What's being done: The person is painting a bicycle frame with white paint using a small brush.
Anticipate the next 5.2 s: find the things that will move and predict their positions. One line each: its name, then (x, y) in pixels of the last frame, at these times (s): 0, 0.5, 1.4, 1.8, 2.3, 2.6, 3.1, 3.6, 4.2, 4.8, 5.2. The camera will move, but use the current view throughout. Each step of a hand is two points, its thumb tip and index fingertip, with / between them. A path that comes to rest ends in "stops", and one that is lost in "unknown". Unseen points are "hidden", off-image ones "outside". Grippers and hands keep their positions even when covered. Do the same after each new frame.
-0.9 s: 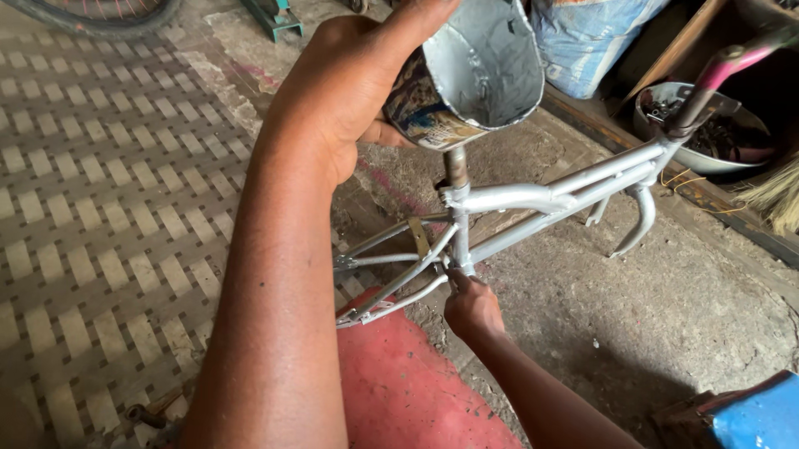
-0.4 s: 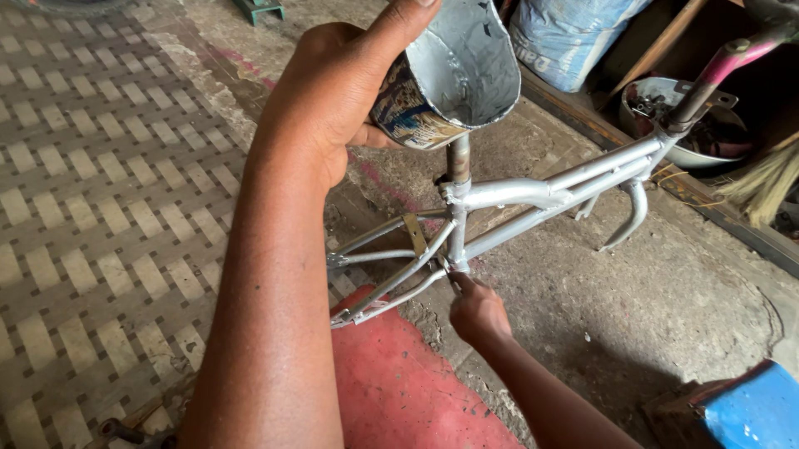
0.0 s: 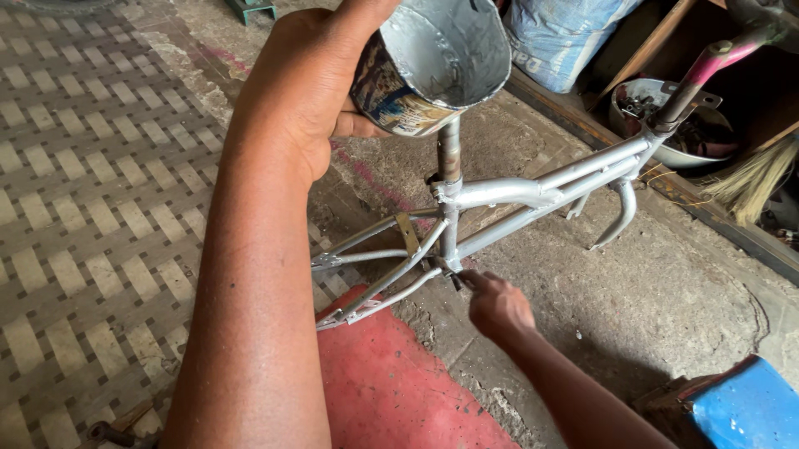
open metal paint can: (431, 62) (428, 58) (420, 46) (415, 41) (425, 41) (424, 43) (424, 46) (428, 48) (440, 50) (424, 50) (431, 59)
small thin paintbrush: (457, 276) (488, 257) (476, 274) (478, 277) (457, 287) (444, 291) (439, 278) (444, 271) (453, 277) (432, 297) (393, 315)
left hand: outside/(394, 41) outside/(391, 50) outside/(382, 28) outside/(372, 11) outside/(381, 3) outside/(383, 7) outside/(377, 27) outside/(383, 35) outside/(394, 11) outside outside/(369, 4)
right hand: (483, 284)/(460, 278) (516, 269)/(498, 259) (493, 281)/(483, 275) (494, 281)/(486, 275) (467, 296)/(457, 291) (454, 305)/(449, 298) (454, 292)/(443, 280) (456, 284)/(446, 275) (462, 291)/(451, 281) (445, 313)/(429, 299) (404, 342)/(393, 331)

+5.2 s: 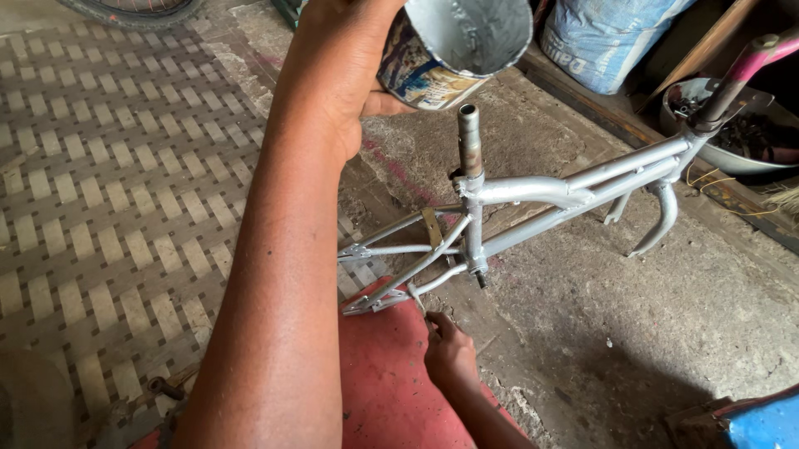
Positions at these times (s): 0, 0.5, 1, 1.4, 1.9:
small thin paintbrush: (421, 307) (398, 320) (429, 313) (421, 304) (404, 322)
left hand: outside outside/(400, 9) outside/(391, 10) outside/(405, 3) outside/(413, 22)
right hand: (430, 333)/(420, 322) (422, 337)/(411, 327) (451, 325)/(436, 317) (441, 311)/(431, 303) (438, 331)/(425, 321)

